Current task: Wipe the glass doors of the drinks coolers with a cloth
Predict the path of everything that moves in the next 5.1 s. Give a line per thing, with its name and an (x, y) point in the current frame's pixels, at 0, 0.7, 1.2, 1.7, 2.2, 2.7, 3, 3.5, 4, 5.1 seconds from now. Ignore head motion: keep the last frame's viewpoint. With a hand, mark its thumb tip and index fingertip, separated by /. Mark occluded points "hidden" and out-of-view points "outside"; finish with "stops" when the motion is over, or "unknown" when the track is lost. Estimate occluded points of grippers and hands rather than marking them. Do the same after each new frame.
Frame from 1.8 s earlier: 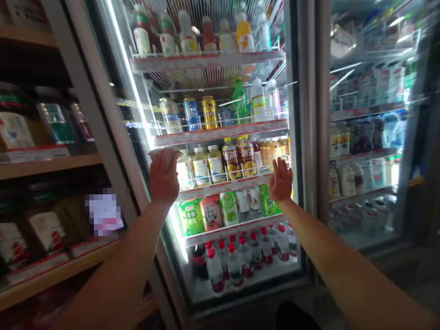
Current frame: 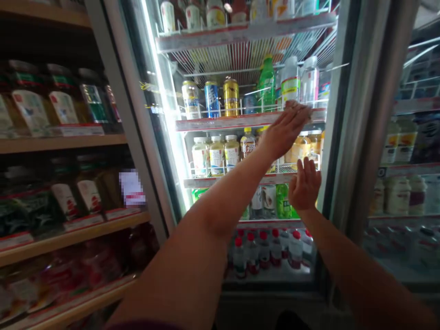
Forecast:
small beige cloth: (297, 110) (229, 107) (203, 132) (203, 142) (197, 146) (209, 152) (228, 154) (197, 125) (174, 104) (259, 84)
left hand: (294, 128)/(309, 115) (228, 130)/(240, 112) (203, 151)/(216, 137) (201, 162)/(219, 148) (198, 161)/(191, 140) (194, 168)/(197, 149) (190, 147)/(183, 125) stops
right hand: (293, 177)/(299, 160) (280, 149)/(282, 130) (267, 152)/(270, 130) (274, 148)/(278, 131) (202, 176)/(187, 149) (214, 155)/(202, 149) (233, 170)/(221, 152) (203, 131)/(187, 109) (178, 112)/(170, 103) (250, 101)/(247, 82)

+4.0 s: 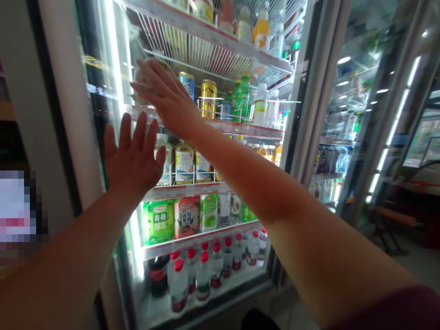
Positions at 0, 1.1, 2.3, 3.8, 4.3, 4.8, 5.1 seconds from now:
small beige cloth: (146, 86) (246, 99) hidden (191, 80) (205, 105) (255, 113) (280, 147)
left hand: (168, 149)/(159, 119) (170, 150)/(160, 118) (168, 149)/(158, 120) (168, 162)/(149, 132) stops
right hand: (152, 98)/(137, 82) (237, 111)/(235, 93) unknown

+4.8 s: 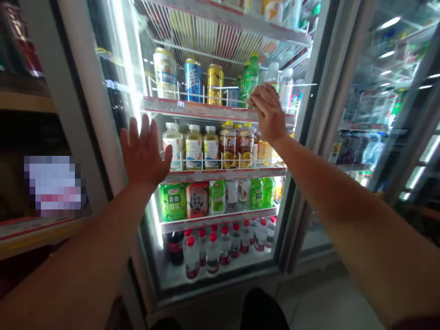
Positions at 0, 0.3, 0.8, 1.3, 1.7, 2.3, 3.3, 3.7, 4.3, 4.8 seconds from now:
small beige cloth: (260, 95) (289, 132) (289, 143) (242, 141) (209, 145) (163, 133) (260, 161) (288, 159) (280, 171) (233, 196)
left hand: (173, 147)/(155, 120) (173, 147)/(155, 120) (173, 147)/(153, 121) (170, 150)/(155, 125) (168, 164)/(157, 141) (157, 166)/(145, 143) (159, 167)/(154, 145) (161, 167)/(154, 145) (163, 195)/(154, 177) (164, 211)/(152, 198)
right hand: (257, 103)/(249, 97) (284, 135)/(279, 123) (285, 149)/(282, 137) (241, 153)/(232, 143) (211, 154)/(196, 146) (166, 146)/(150, 138) (259, 172)/(250, 165) (283, 169)/(281, 157) (271, 182)/(272, 169) (232, 204)/(236, 191)

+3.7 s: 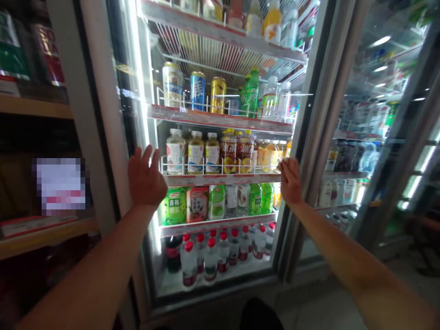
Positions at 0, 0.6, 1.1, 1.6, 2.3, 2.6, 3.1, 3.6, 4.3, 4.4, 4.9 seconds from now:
small beige cloth: (286, 166) (279, 177) (233, 201) (191, 202) (178, 193) (241, 193) (252, 202) (262, 221) (251, 189) (238, 196) (218, 213)
left hand: (165, 170)/(159, 150) (165, 198)/(158, 181) (165, 214)/(154, 201) (164, 216)/(154, 201) (163, 216)/(155, 201) (163, 215)/(154, 200) (188, 227)/(186, 214) stops
right hand: (281, 175)/(279, 164) (270, 188)/(271, 175) (231, 209)/(236, 195) (196, 214)/(189, 198) (173, 211)/(164, 200) (233, 209)/(230, 195) (251, 212)/(252, 199) (261, 226)/(263, 213) (246, 204)/(242, 190) (233, 211)/(229, 197) (218, 225)/(209, 216)

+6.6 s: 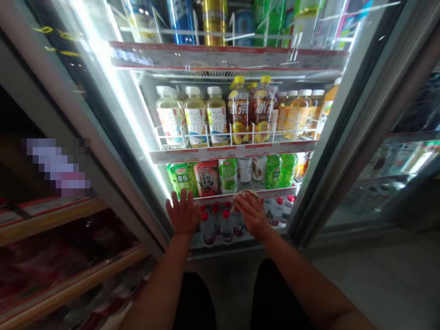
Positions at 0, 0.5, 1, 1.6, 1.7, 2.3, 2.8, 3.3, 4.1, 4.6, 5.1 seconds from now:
small beige cloth: (245, 199) (271, 198) (308, 182) (274, 162) (247, 177) (212, 184) (199, 171) (174, 98) (213, 59) (257, 51) outside
left hand: (197, 204)/(191, 191) (197, 204)/(188, 190) (198, 203)/(191, 189) (198, 203)/(196, 190) (199, 203)/(196, 190) (197, 203)/(195, 191) (175, 170)/(169, 149) (174, 169)/(163, 152) (170, 168)/(161, 149) (165, 78)/(144, 24) (164, 87)/(149, 39)
right hand: (245, 211)/(234, 204) (271, 205)/(267, 195) (302, 188)/(305, 174) (268, 177)/(271, 160) (246, 188)/(240, 175) (215, 193)/(197, 183) (199, 182)/(181, 170) (171, 125)/(153, 114) (209, 90)/(192, 65) (234, 76)/(226, 38) (224, 13)/outside

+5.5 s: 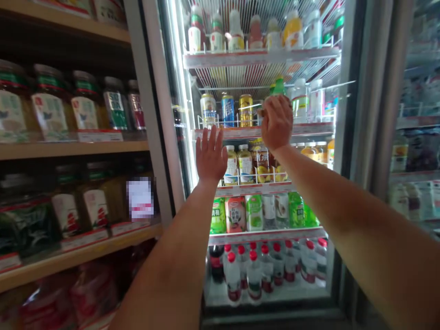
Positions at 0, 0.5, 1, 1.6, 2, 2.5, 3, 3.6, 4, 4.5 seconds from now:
small beige cloth: (274, 107) (252, 122) (253, 121) (274, 116) (271, 82) (256, 87) (241, 93) (324, 101) (289, 115) (289, 123)
right hand: (265, 116)/(261, 102) (251, 133)/(242, 120) (250, 133)/(242, 120) (264, 126)/(259, 111) (269, 93)/(262, 83) (253, 85)/(251, 76) (237, 97)/(233, 89) (322, 103)/(317, 92) (288, 122)/(280, 109) (283, 134)/(278, 117)

